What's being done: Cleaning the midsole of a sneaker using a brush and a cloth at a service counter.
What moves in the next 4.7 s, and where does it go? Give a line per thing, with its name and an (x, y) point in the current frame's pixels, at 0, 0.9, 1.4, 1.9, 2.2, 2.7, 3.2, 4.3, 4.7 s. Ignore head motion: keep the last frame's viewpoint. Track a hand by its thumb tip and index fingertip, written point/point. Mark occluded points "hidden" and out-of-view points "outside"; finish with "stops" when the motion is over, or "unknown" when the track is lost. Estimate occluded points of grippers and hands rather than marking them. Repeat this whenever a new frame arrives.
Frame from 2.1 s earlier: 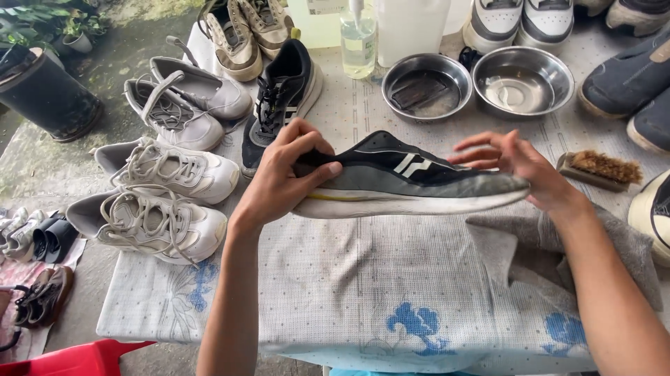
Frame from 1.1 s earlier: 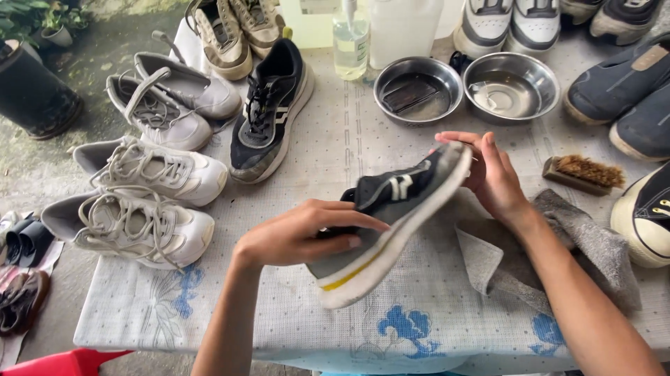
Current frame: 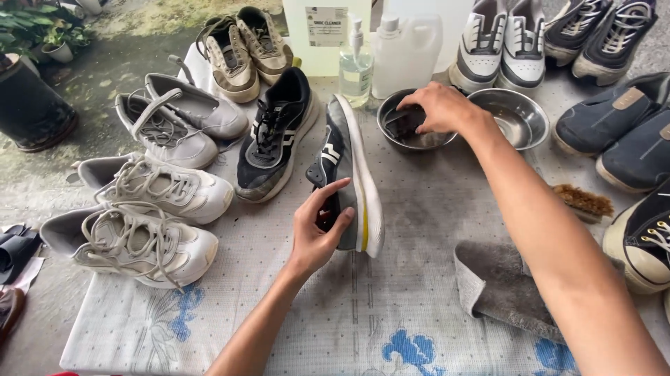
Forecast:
black and grey sneaker with yellow stripe, no laces: (348, 175) (351, 177) (354, 178) (354, 178) (355, 179) (354, 176) (369, 183) (361, 179) (360, 180)
dark block brush with white bristles: (408, 121) (416, 101) (424, 96) (419, 101) (419, 104) (423, 97) (413, 94) (440, 29) (422, 84)
left hand: (352, 209)/(348, 179) (357, 214)/(350, 184) (357, 216)/(354, 189) (361, 215)/(355, 189) (359, 212)/(357, 194) (358, 211)/(358, 196) (371, 222)/(373, 214) (379, 228)/(371, 210) (379, 230)/(370, 215)
right hand: (418, 132)/(404, 112) (410, 117)/(416, 86) (414, 109)/(425, 83) (411, 112)/(420, 85) (411, 117)/(418, 88) (415, 110)/(423, 79) (407, 115)/(415, 75) (438, 33)/outside (424, 100)/(427, 73)

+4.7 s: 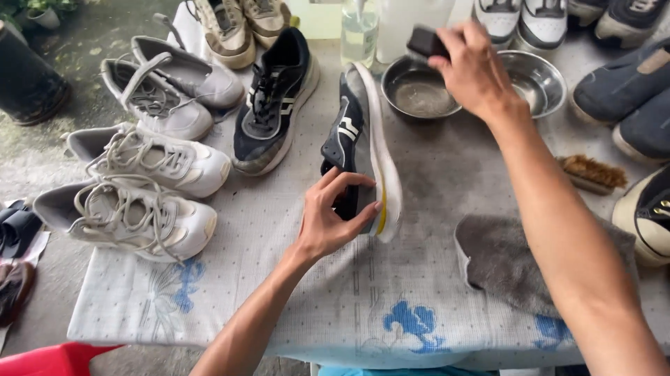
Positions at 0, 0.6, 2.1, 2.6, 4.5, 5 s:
dark block brush with white bristles: (429, 44) outside (420, 52) (430, 36) (429, 42) (422, 0)
left hand: (381, 204)/(372, 189) (373, 212)/(371, 191) (377, 212)/(379, 180) (377, 212)/(378, 177) (365, 202)/(371, 170) (358, 184)/(369, 172)
right hand: (431, 62)/(435, 31) outside (419, 68)/(424, 34) (432, 58)/(434, 19) (430, 59)/(443, 31) (423, 49)/(428, 15)

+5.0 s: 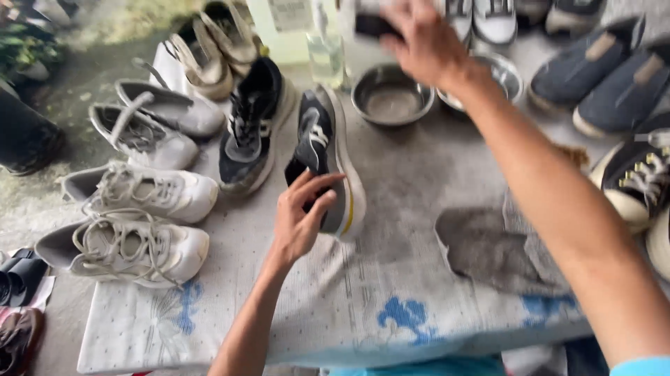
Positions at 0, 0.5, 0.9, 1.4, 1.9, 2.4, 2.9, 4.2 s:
dark block brush with white bristles: (377, 26) (440, 56) (481, 75) (474, 86) (478, 80) (479, 58) (484, 49) (486, 48)

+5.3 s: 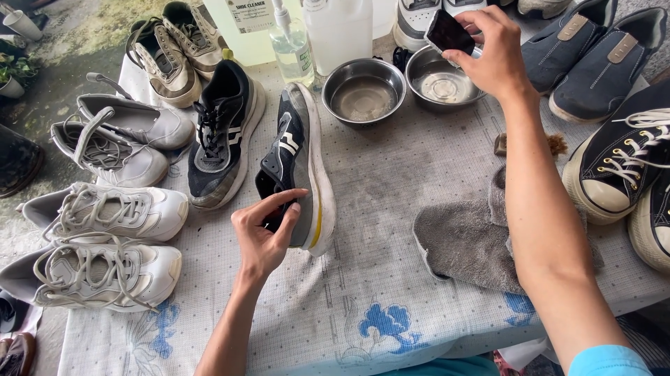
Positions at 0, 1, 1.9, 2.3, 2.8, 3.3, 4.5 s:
dark block brush with white bristles: (449, 34) (447, 36) (446, 38) (446, 38) (461, 16) (445, 55) (463, 17)
right hand: (441, 55)/(455, 18) (440, 56)/(453, 18) (438, 57)/(451, 19) (438, 58)/(449, 22) (445, 36)/(465, 5) (451, 65)/(447, 38) (465, 31)/(465, 2)

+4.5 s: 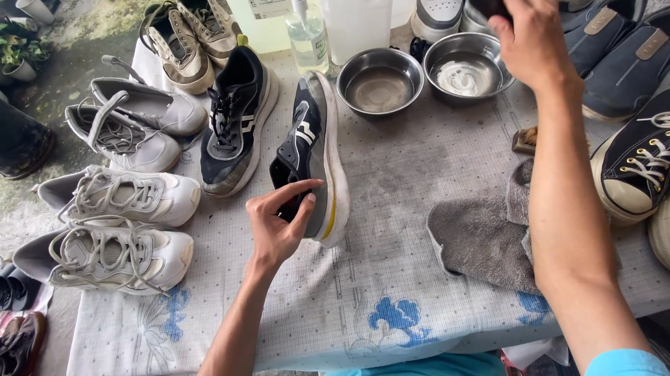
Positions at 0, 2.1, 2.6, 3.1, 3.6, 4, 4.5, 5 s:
dark block brush with white bristles: (488, 8) (464, 38) (471, 34) (478, 30) outside (488, 28) outside (508, 3)
left hand: (309, 198)/(318, 186) (309, 196)/(318, 184) (311, 197)/(319, 186) (310, 196)/(318, 184) (312, 198)/(320, 184) (313, 197)/(321, 184) (317, 203)/(324, 187) (314, 212)/(325, 183)
right hand: (490, 23)/outside (461, 57)/(469, 27) unknown

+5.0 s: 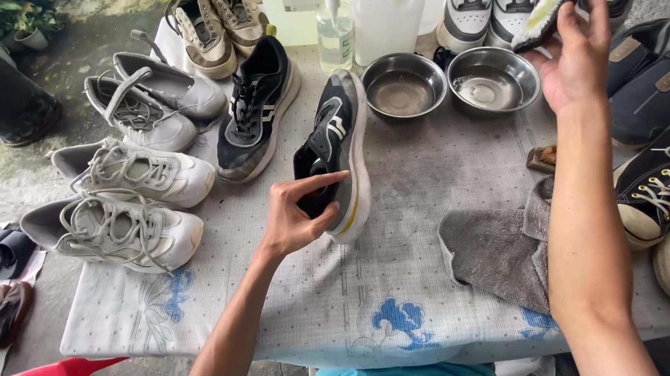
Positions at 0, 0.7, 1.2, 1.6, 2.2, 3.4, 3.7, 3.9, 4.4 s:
black and grey sneaker with yellow stripe, no laces: (334, 155) (340, 158) (336, 161) (320, 155) (323, 159) (326, 150) (325, 149) (321, 153) (319, 157)
dark block brush with white bristles: (542, 23) (533, 23) (543, 12) (513, 60) (512, 62) (398, 174) (383, 170) (379, 191) (386, 163)
left hand: (334, 207)/(347, 179) (338, 209)/(348, 203) (340, 206)/(349, 199) (337, 200)/(348, 195) (339, 199)/(347, 190) (345, 207)/(325, 172) (343, 201)/(336, 192) (341, 202)/(342, 196) (338, 199)/(345, 193)
right hand: (561, 8)/outside (548, 5)/outside (566, 4)/outside (484, 60)/(516, 32) (489, 73)/(522, 30) (396, 230)/(388, 153) (374, 231)/(373, 163) (364, 249)/(366, 185) (372, 216)/(375, 157)

